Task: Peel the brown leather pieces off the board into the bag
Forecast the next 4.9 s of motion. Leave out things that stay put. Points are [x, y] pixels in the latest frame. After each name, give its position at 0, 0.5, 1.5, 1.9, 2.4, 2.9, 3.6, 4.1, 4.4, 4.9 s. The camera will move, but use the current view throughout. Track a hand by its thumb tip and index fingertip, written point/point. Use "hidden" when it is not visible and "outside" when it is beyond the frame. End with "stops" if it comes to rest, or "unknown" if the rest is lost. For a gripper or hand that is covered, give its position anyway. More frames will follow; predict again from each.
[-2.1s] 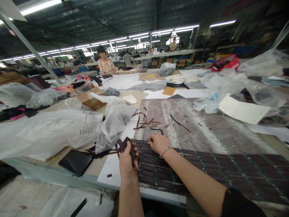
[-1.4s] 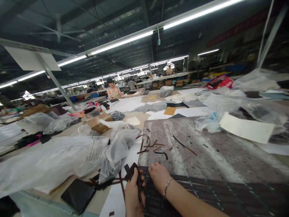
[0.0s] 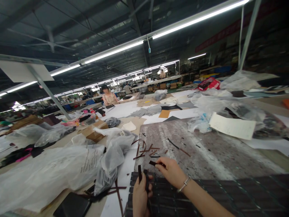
bunch of brown leather strips: [144, 178] [144, 178] [140, 181] [139, 181] [141, 180] [147, 180] [155, 181] [158, 179] [152, 186] [150, 184]
brown leather strip: [154, 164] [157, 169] [163, 171] [160, 174] [159, 175] [157, 175] hidden hidden hidden hidden
brown leather strip: hidden hidden hidden hidden hidden hidden [163, 171] [171, 176] [174, 173] [175, 174]
left hand: [146, 172]/[151, 177] [146, 172]/[147, 168] [142, 173]/[143, 171] [142, 173]/[142, 171] [144, 172]/[143, 170] [147, 173]/[150, 173] [160, 174]/[160, 171] [162, 174]/[160, 173] [151, 171]/[153, 171] [148, 172]/[151, 171]
right hand: [157, 165]/[156, 167] [158, 172]/[160, 174] [165, 170]/[164, 171] [162, 174]/[161, 175] [162, 174]/[161, 174] [161, 177]/[162, 182] [167, 169]/[167, 169] [175, 175]/[173, 171] [176, 172]/[175, 172] [176, 172]/[174, 172]

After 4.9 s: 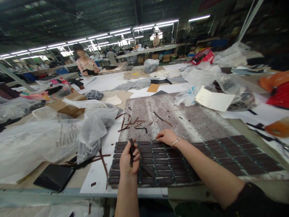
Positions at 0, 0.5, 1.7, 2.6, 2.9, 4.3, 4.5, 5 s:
bunch of brown leather strips: [132, 151] [129, 152] [129, 152] [134, 151] [134, 150] [156, 136] [159, 140] [157, 139]
brown leather strip: [148, 170] [148, 170] [149, 168] [168, 141] [167, 140] [173, 140] stops
left hand: [130, 142]/[134, 141] [130, 141]/[132, 140] [129, 142]/[131, 140] [134, 141]/[136, 139] [134, 141]/[137, 139] [162, 136]/[160, 134] [163, 141]/[164, 139] [155, 132]/[160, 132]
right hand: [158, 140]/[156, 140] [157, 141]/[155, 141] [149, 170]/[151, 170] [169, 139]/[169, 141] [168, 140]/[170, 141] [179, 138]/[172, 136] [179, 141]/[171, 140] [176, 143]/[171, 142]

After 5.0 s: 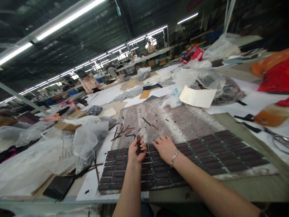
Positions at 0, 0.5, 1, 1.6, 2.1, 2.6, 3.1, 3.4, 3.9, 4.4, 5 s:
bunch of brown leather strips: [139, 144] [145, 145] [148, 140] hidden hidden hidden [157, 142] [166, 149] hidden hidden hidden
brown leather strip: hidden [146, 145] [160, 138] [165, 142] [164, 142] [167, 143] [167, 143] hidden hidden hidden hidden
brown leather strip: hidden hidden hidden hidden hidden hidden hidden [169, 147] [181, 138] [180, 139] [179, 140]
left hand: [137, 138]/[141, 137] [141, 136]/[144, 137] [154, 137]/[153, 140] [154, 145]/[157, 143] [155, 148]/[158, 143] [157, 150]/[162, 143] [163, 144]/[164, 141] [174, 149]/[173, 154] [165, 148]/[169, 142] [170, 149]/[173, 142] [171, 150]/[174, 143]
right hand: [157, 146]/[154, 146] [147, 153]/[144, 151] [165, 135]/[165, 137] [169, 140]/[167, 140] [168, 140]/[167, 141] [172, 141]/[170, 141] [174, 144]/[169, 142] [169, 144]/[165, 141] [185, 135]/[184, 137] [183, 136]/[182, 137] [184, 140]/[181, 140]

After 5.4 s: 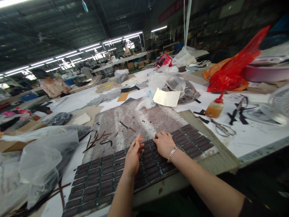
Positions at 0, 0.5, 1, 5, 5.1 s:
brown leather strip: hidden [146, 139] [164, 134] hidden hidden
left hand: [138, 142]/[140, 135] [139, 142]/[139, 135] [157, 152]/[154, 142] unknown
right hand: [157, 142]/[155, 143] [153, 139]/[150, 140] [166, 130]/[165, 132] unknown

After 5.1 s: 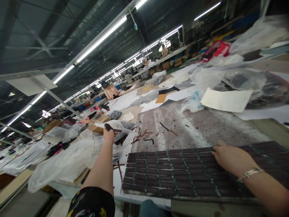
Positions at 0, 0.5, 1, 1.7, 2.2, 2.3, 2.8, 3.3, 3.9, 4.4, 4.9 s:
thick bunch of brown leather strips: [111, 128] [174, 146] [175, 146] [179, 147] [180, 147] [180, 148] [182, 146] [187, 150] [183, 148] stops
brown leather strip: hidden [201, 148] [253, 132] [253, 141] [248, 142] [248, 142] [245, 143] [245, 143] hidden hidden hidden
brown leather strip: hidden hidden hidden hidden hidden hidden hidden [199, 155] [219, 138] [269, 137] [260, 137]
left hand: [114, 129]/[112, 127] [180, 147]/[175, 144] [181, 146]/[175, 143] [185, 147]/[180, 144] [186, 148]/[181, 145] [186, 148]/[181, 145] [186, 147]/[182, 145] [191, 150]/[190, 147] [188, 150]/[187, 146] stops
right hand: [213, 151]/[217, 157] [199, 149]/[194, 142] [241, 137]/[235, 134] [249, 141]/[238, 138] [244, 141]/[235, 139] [241, 142]/[235, 139] [243, 147]/[239, 150] [206, 153]/[202, 151] [232, 140]/[228, 139] [286, 135]/[271, 132] [271, 134]/[255, 131]

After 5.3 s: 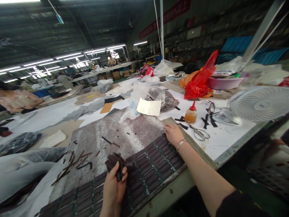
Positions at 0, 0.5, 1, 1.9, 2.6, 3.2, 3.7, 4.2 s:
thick bunch of brown leather strips: [116, 165] [101, 169] [52, 198] outside outside outside outside outside
brown leather strip: hidden hidden hidden [46, 206] [46, 204] [45, 207] [39, 211] hidden
left hand: [120, 163]/[119, 160] [102, 167]/[104, 165] [54, 195]/[59, 189] outside outside outside outside outside

